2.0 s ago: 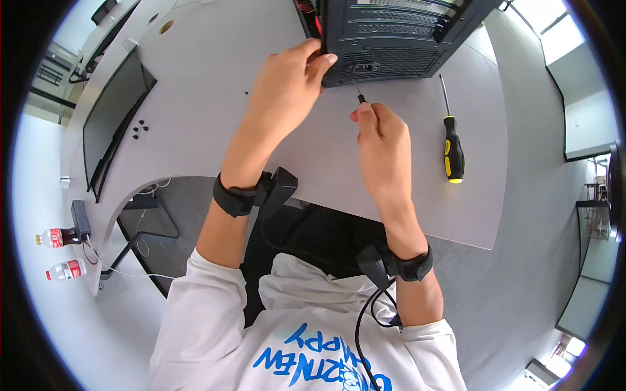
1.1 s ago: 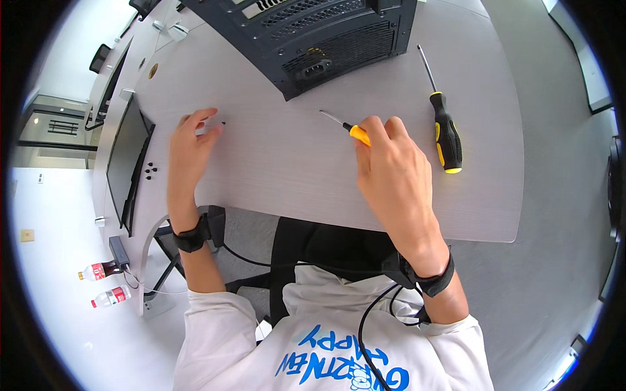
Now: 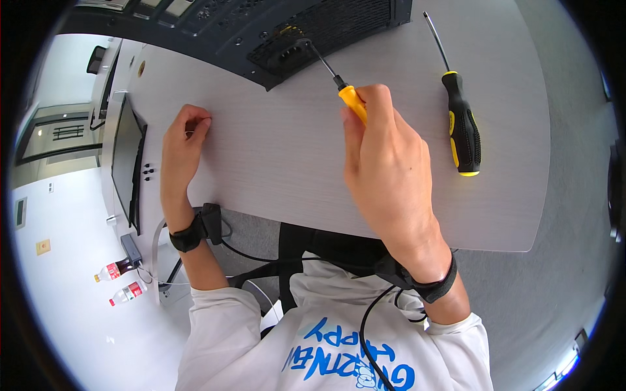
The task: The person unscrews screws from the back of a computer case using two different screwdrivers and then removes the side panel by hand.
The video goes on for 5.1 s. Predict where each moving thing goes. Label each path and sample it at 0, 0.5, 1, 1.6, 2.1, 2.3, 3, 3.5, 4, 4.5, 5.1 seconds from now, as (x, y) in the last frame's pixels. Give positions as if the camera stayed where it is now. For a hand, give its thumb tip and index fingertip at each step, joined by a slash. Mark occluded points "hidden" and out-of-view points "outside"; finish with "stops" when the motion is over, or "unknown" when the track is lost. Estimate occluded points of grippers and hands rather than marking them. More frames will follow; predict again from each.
small yellow screwdriver: (348, 95) (342, 99) (366, 133) (406, 148) (401, 181) (396, 183) (392, 183) (394, 188) (389, 182) (390, 181) hidden
small black screw: hidden hidden hidden (293, 91) (298, 117) (293, 124) (301, 131) (308, 135) hidden hidden hidden
left hand: (205, 120)/(206, 118) (205, 123)/(205, 121) (231, 128)/(231, 131) (259, 73)/(289, 80) (255, 93)/(296, 106) (258, 102)/(295, 113) (275, 109)/(298, 123) (290, 115)/(302, 126) (285, 111)/(300, 117) (288, 114)/(302, 116) unknown
right hand: (350, 115)/(367, 113) (338, 120)/(357, 120) (378, 158)/(386, 150) (410, 171)/(421, 151) (401, 198)/(419, 170) (398, 197)/(414, 174) (400, 201)/(407, 175) (405, 202)/(402, 183) (390, 194)/(399, 177) (390, 196)/(398, 173) unknown

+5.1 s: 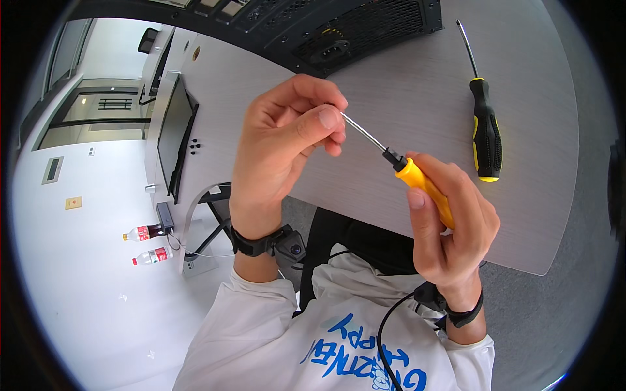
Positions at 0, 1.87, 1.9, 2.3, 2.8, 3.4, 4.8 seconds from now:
small yellow screwdriver: hidden (401, 110) (399, 108) (388, 102) (385, 103) (387, 105) (379, 100)

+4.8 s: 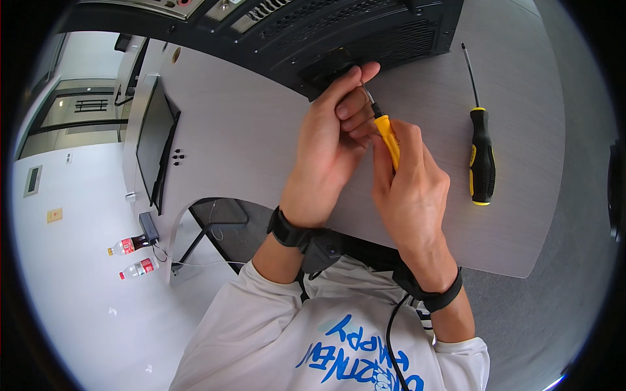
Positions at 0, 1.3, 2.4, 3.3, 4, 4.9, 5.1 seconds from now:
small yellow screwdriver: (383, 124) (386, 118) (390, 108) (389, 112) (398, 119) (411, 116) (409, 116)
left hand: (352, 71)/(374, 69) (224, 93)/(225, 73) (291, 59)/(250, 46) (285, 58)/(280, 44) (292, 68)/(284, 63) (296, 81)/(288, 75) (295, 81)/(287, 67)
right hand: (379, 142)/(393, 130) (384, 135)/(397, 129) (385, 116)/(403, 120) (381, 115)/(397, 109) (399, 119)/(412, 115) (407, 123)/(416, 126) (403, 124)/(413, 125)

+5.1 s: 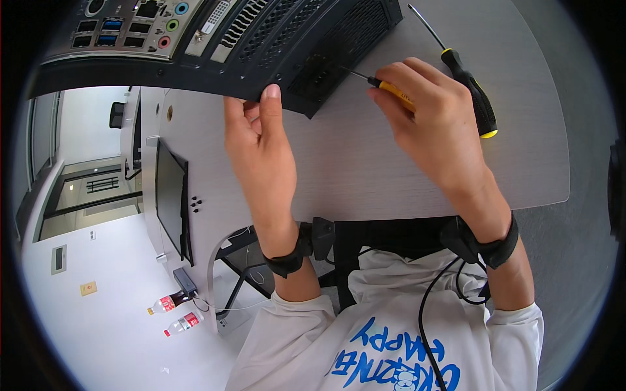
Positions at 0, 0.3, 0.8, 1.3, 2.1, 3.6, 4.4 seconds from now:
small yellow screwdriver: (385, 86) (385, 88) (384, 94) (375, 94) (398, 101) (415, 123) (415, 123)
large black and yellow screwdriver: (452, 60) (452, 60) (452, 60) (452, 60) (452, 60) (467, 56) (505, 112)
left hand: (271, 87)/(263, 81) (271, 86)/(260, 77) (271, 85)/(260, 78) (273, 86)/(261, 79) (272, 88)/(262, 82) (348, 162)/(347, 157) (352, 159)/(349, 155)
right hand: (379, 91)/(388, 87) (376, 91)/(383, 83) (377, 97)/(383, 85) (374, 82)/(390, 102) (388, 106)/(396, 100) (480, 97)/(485, 68) (541, 149)/(532, 111)

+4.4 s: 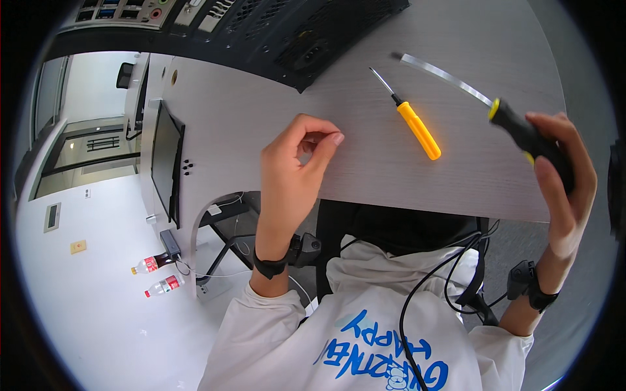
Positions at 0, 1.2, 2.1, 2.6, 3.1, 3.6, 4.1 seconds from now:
large black and yellow screwdriver: (504, 115) (487, 183) (486, 189) (483, 182) (472, 122) (432, 121) (442, 119)
small black screw: hidden (335, 166) (341, 181) (330, 173) (348, 55) (339, 53) (347, 50)
left hand: (337, 139)/(334, 134) (338, 176)/(311, 154) (349, 185)/(325, 171) (344, 186)/(316, 158) (193, 106)/(186, 94) (277, 65)/(266, 62) (310, 52)/(269, 43)
right hand: (538, 163)/(534, 122) (519, 222)/(506, 169) (520, 221)/(503, 187) (515, 217)/(503, 178) (503, 182)/(504, 126) (462, 172)/(468, 133) (468, 175)/(475, 134)

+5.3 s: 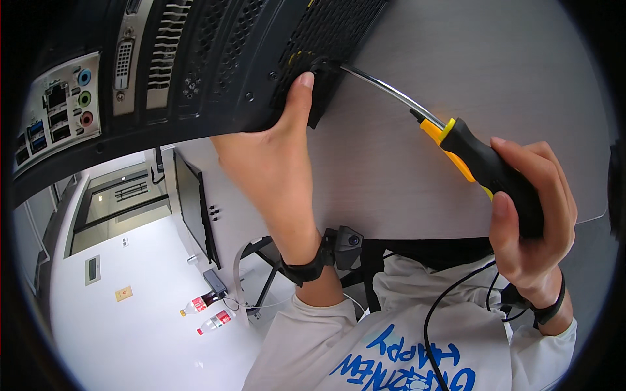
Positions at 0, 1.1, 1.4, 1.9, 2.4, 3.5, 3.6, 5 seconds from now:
large black and yellow screwdriver: (460, 140) (452, 138) (451, 137) (454, 134) (459, 123) (463, 105) (460, 105) (463, 112)
left hand: (301, 77)/(252, 67) (301, 82)/(264, 73) (302, 78)/(264, 69) (300, 81)/(264, 71) (304, 74)/(262, 66) (305, 75)/(251, 68) (305, 76)/(250, 69) (312, 118)/(279, 99)
right hand: (499, 198)/(501, 147) (491, 191)/(492, 144) (493, 191)/(493, 144) (496, 187)/(497, 141) (499, 202)/(526, 147) (521, 160)/(549, 126) (520, 157)/(543, 126) (567, 146)/(529, 165)

